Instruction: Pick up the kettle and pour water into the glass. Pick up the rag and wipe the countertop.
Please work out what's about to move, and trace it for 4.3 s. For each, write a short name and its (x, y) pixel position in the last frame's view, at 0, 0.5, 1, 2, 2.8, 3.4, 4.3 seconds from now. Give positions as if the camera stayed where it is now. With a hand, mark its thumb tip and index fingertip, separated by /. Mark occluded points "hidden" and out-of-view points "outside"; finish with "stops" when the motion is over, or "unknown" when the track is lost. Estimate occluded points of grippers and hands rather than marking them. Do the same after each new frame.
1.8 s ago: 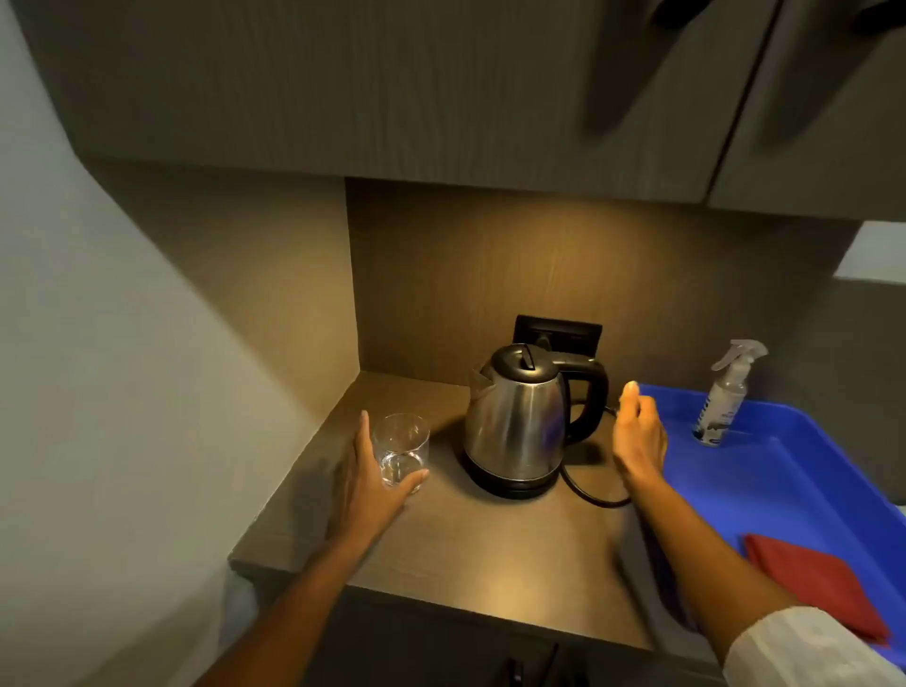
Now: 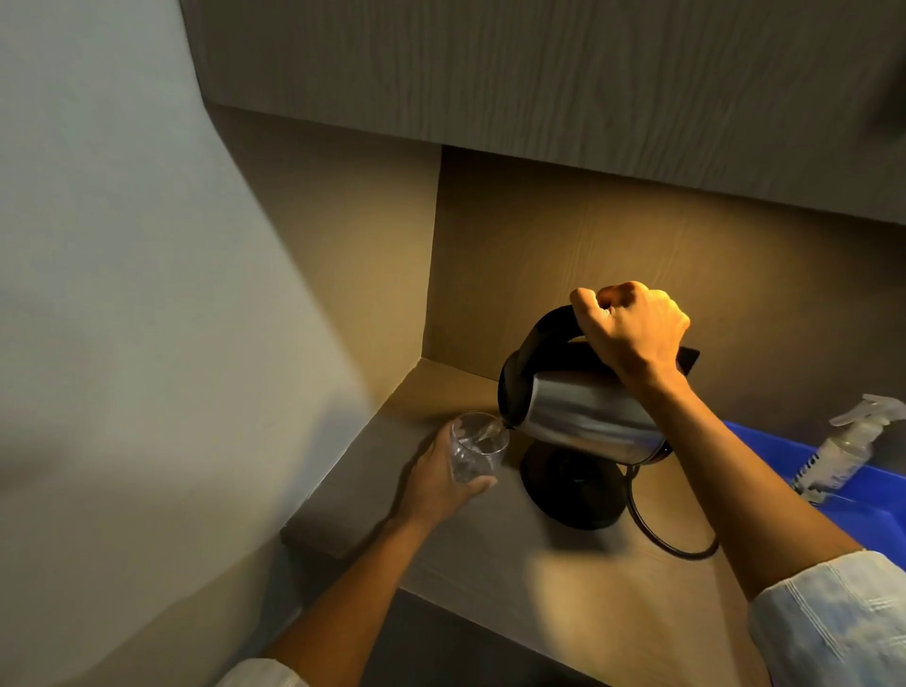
stainless steel electric kettle: (587, 404) (585, 405) (583, 407) (590, 444) stops
folded red rag: (905, 683) (905, 683) (905, 683) (905, 683) outside (694, 574) (488, 573)
left hand: (498, 480)/(458, 417) (501, 483)/(463, 423) (501, 482)/(466, 421) (501, 482)/(452, 412) (834, 619)/(831, 590) (701, 560)/(696, 503) (505, 471)/(458, 417)

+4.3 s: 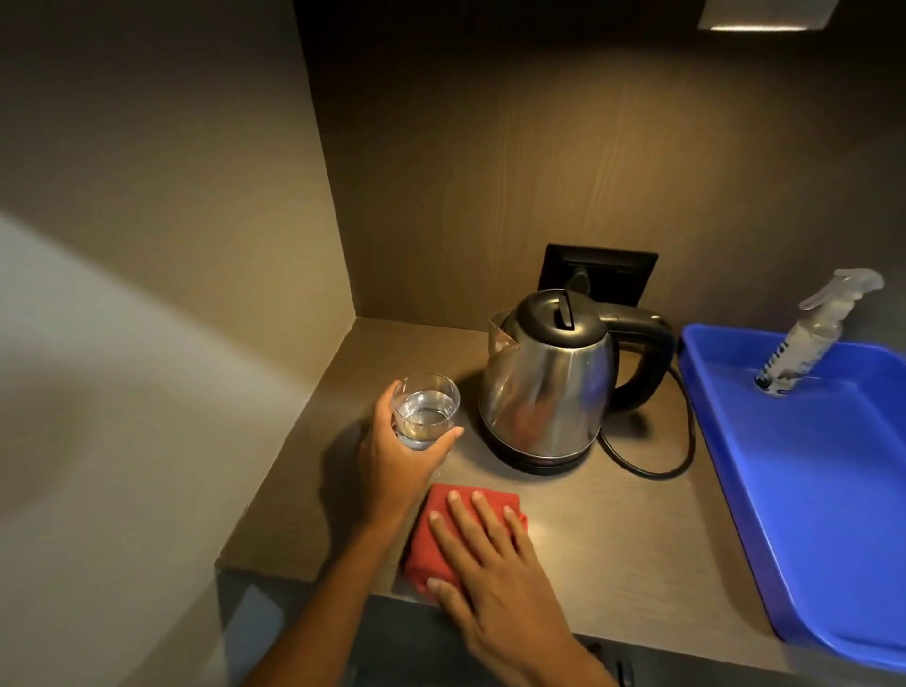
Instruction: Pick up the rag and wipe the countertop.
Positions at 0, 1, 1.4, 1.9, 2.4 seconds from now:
clear drinking glass: (425, 411) (356, 430) (396, 431) (400, 439) (400, 439)
folded red rag: (464, 538) (428, 483) (521, 541) (528, 544) (784, 519)
left hand: (460, 437)/(398, 386) (397, 455)/(331, 397) (435, 459)/(371, 400) (429, 454)/(360, 394) (738, 504)/(750, 480)
right hand: (432, 578)/(438, 526) (414, 516)/(402, 465) (503, 568)/(486, 512) (519, 512)/(550, 504) (793, 474)/(829, 463)

